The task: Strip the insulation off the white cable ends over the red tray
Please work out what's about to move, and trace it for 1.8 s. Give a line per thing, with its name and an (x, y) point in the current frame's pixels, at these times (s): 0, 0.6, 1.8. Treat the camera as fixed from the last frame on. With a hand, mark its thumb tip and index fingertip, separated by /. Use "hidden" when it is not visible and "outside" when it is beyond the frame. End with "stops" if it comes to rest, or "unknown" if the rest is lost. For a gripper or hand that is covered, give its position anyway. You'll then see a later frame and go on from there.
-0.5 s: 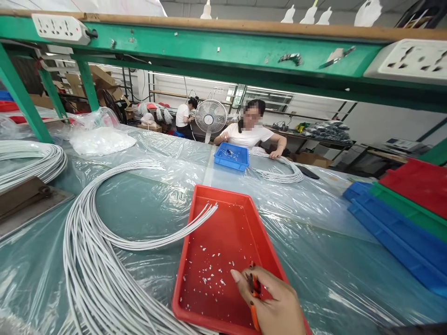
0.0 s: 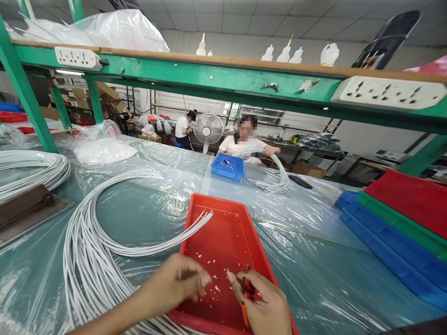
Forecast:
orange-handled wire cutters: (246, 293) (235, 296) (243, 297)
right hand: (231, 278)/(238, 293) (229, 282)/(236, 299) (228, 284)/(225, 286)

